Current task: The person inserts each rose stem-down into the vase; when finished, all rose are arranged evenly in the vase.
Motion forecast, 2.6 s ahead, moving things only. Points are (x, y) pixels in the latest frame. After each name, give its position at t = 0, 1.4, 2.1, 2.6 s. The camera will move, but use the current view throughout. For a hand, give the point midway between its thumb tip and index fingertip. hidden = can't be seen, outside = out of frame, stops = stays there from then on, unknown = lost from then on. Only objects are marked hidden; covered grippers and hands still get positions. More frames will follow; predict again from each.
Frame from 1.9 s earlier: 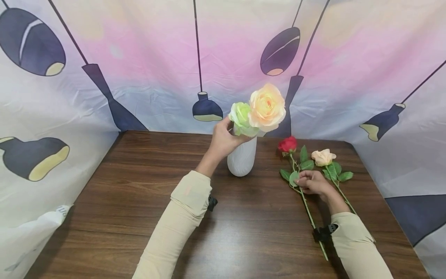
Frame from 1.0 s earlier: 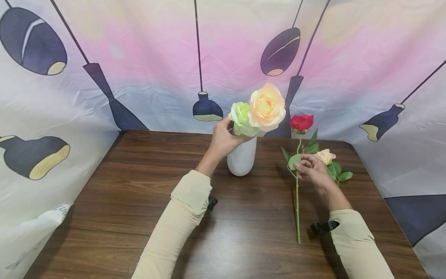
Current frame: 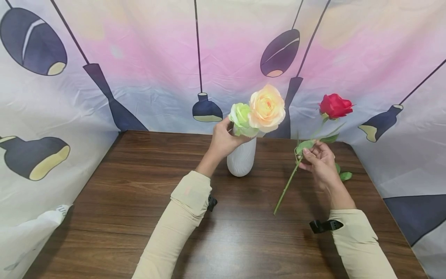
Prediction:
red rose: (334, 107) (435, 69) (420, 67) hidden
right hand: (302, 147) (355, 90) (371, 70) unknown

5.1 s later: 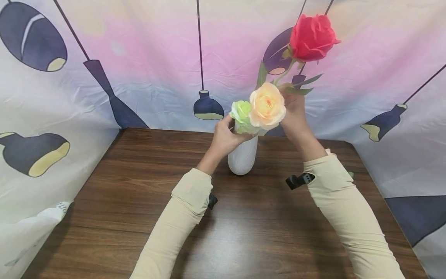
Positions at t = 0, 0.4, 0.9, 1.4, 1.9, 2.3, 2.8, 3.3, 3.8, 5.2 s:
red rose: (311, 40) (311, 40) (273, 57) (297, 62) (293, 66) (282, 76) (278, 81) stops
right hand: (264, 95) (263, 96) (257, 102) (257, 99) (273, 85) (264, 95) (259, 102) (265, 103) (279, 115) (345, 174)

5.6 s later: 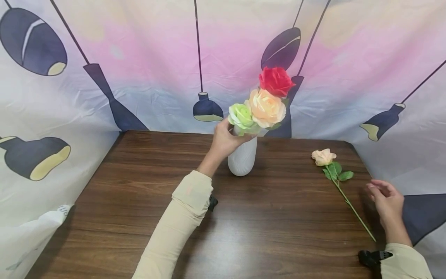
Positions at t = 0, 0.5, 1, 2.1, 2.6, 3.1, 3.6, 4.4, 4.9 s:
peach rose with a loose petal: (323, 157) (323, 157) (323, 157) (320, 161) (321, 152) (338, 136) (352, 126) (375, 124) (376, 117)
right hand: (365, 183) (343, 188) (335, 190) (333, 190) (332, 182) (333, 170) (337, 163) (343, 158) (337, 152)

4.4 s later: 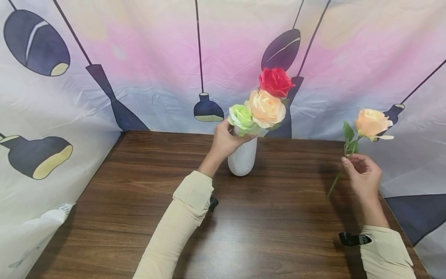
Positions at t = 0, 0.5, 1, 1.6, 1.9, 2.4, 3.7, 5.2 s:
peach rose with a loose petal: (372, 124) (373, 117) (393, 112) (399, 98) (416, 85) (427, 71) (368, 67) (305, 92)
right hand: (342, 159) (337, 152) (333, 143) (330, 132) (332, 119) (342, 99) (288, 95) (259, 113)

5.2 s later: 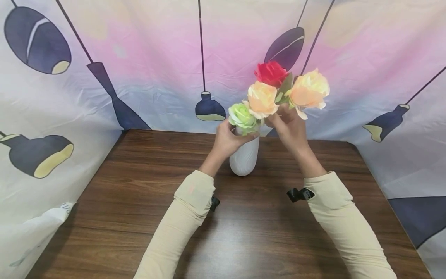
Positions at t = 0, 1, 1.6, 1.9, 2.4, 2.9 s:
peach rose with a loose petal: (309, 91) (315, 89) (279, 101) (271, 109) (271, 114) (275, 114)
right hand: (262, 112) (285, 91) (263, 104) (258, 110) (256, 113) (260, 115)

